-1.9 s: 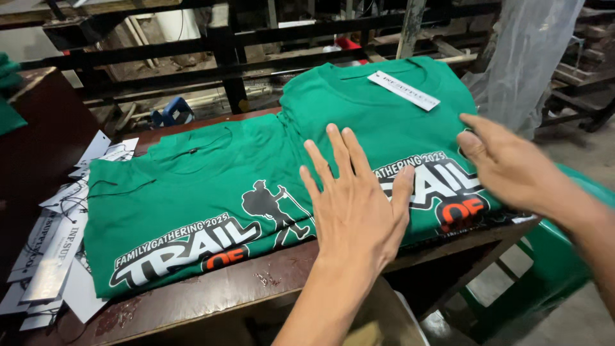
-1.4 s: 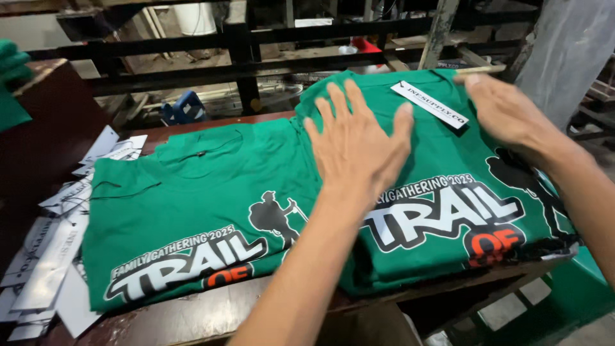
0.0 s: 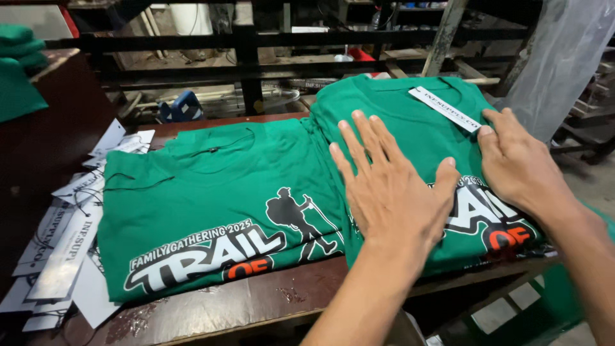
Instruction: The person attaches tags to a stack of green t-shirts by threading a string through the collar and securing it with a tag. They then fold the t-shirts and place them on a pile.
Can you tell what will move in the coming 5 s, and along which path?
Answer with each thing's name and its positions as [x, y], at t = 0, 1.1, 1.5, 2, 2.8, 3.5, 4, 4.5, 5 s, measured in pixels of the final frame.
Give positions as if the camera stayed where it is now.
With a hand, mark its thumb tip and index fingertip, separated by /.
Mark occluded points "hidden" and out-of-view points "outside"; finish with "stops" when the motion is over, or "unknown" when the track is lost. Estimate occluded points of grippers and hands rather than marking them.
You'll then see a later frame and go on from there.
green printed t-shirt with white tag: [423, 168] [408, 169] stops
folded green printed t-shirt: [219, 205] [219, 205] [219, 205] [241, 203] [241, 187] [245, 190] [229, 193] [225, 196] [222, 202]
left hand: [448, 160]/[371, 117] [365, 165]/[348, 150] [160, 206]/[158, 206] [130, 158]/[112, 147] [141, 135]/[138, 110] [119, 143]/[136, 136] [133, 252]/[114, 236] [184, 260]/[158, 229] [123, 273]/[139, 245]
right hand: [484, 129]/[486, 112] [450, 126]/[459, 99] [308, 186]/[307, 179] [296, 128]/[290, 111] [309, 121]/[316, 98] [274, 114]/[286, 92] [308, 245]/[315, 220] [317, 230]/[306, 199] [316, 254]/[297, 217]

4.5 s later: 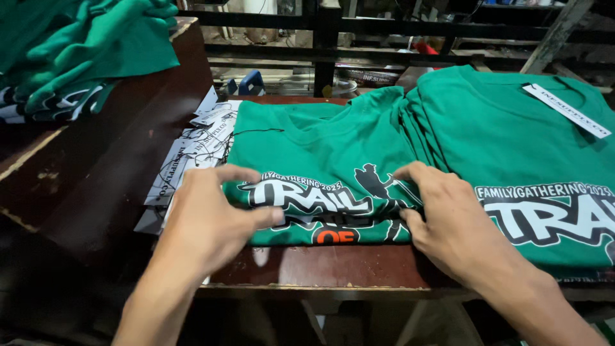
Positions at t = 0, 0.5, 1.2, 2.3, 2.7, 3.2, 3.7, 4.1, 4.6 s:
folded green printed t-shirt: [317, 165] [316, 171] [308, 186] [311, 180] [311, 190] stops
left hand: [282, 217]/[258, 186] [228, 219]/[243, 197] [242, 115]/[251, 110] [262, 109]/[250, 106] [290, 143]/[273, 136] [290, 166]/[276, 148] [321, 185]/[282, 156] [322, 184]/[283, 150] [237, 158]/[225, 125]
right hand: [403, 212]/[395, 181] [405, 234]/[388, 195] [371, 111]/[369, 105] [378, 92]/[380, 98] [337, 142]/[359, 127] [356, 185]/[354, 167] [341, 175]/[362, 150] [342, 167]/[366, 150] [336, 152]/[349, 139]

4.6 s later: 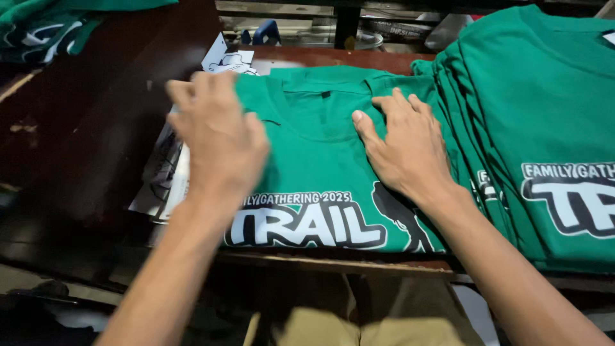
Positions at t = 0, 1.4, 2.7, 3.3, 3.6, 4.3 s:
white hang tag with black string: hidden [274, 133] [274, 119] [204, 153] [209, 153] [200, 161]
left hand: [248, 118]/[235, 78] [262, 115]/[244, 104] [272, 114]/[272, 117] [292, 124]/[294, 117] [297, 138]/[299, 133] [275, 138]/[281, 124]
right hand: [358, 116]/[375, 102] [399, 83]/[401, 93] [375, 95]/[375, 105] [369, 134]/[368, 133] [379, 137]/[369, 133] [391, 134]/[390, 135]

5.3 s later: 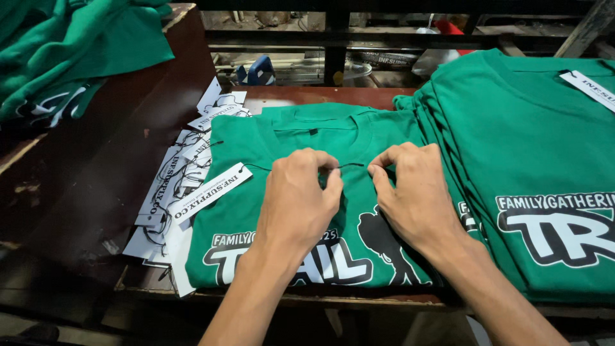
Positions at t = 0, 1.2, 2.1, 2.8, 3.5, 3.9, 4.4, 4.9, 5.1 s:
white hang tag with black string: [209, 192] [210, 192] [204, 196] [226, 198] stops
left hand: [335, 175]/[338, 170] [326, 181]/[334, 175] [297, 139]/[302, 140] [300, 130]/[304, 131] [301, 126]/[304, 128] [301, 126]/[303, 130] [302, 126]/[302, 132] [304, 129]/[305, 133] [306, 130]/[307, 133]
right hand: [373, 171]/[371, 172] [363, 174]/[362, 168] [327, 143]/[325, 140] [319, 131]/[316, 133] [319, 131]/[317, 131] [317, 133]/[316, 133] stops

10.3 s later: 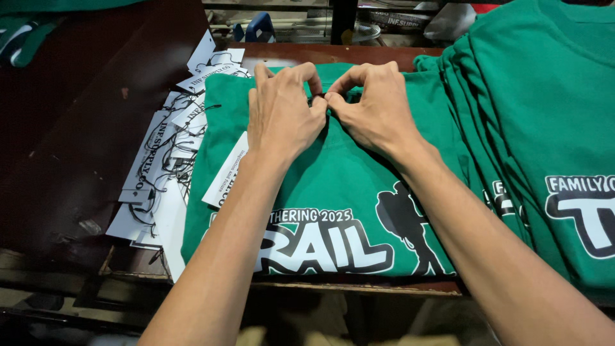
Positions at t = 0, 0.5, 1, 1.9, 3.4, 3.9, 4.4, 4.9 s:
white hang tag with black string: [229, 171] [230, 170] [231, 171] [199, 173] [199, 157] [230, 135] [256, 137] [284, 125]
left hand: [315, 99]/[314, 98] [319, 97]/[316, 97] [315, 99]/[314, 99] [303, 101]/[305, 73] [335, 134]/[322, 130] [354, 126]/[327, 131] [356, 135]/[337, 139] [352, 147]/[333, 140]
right hand: [333, 95]/[329, 102] [327, 89]/[330, 96] [330, 94]/[329, 98] [333, 106]/[336, 107] [353, 96]/[352, 102] [400, 87]/[394, 87] [418, 79]/[425, 85] [496, 65]/[495, 69]

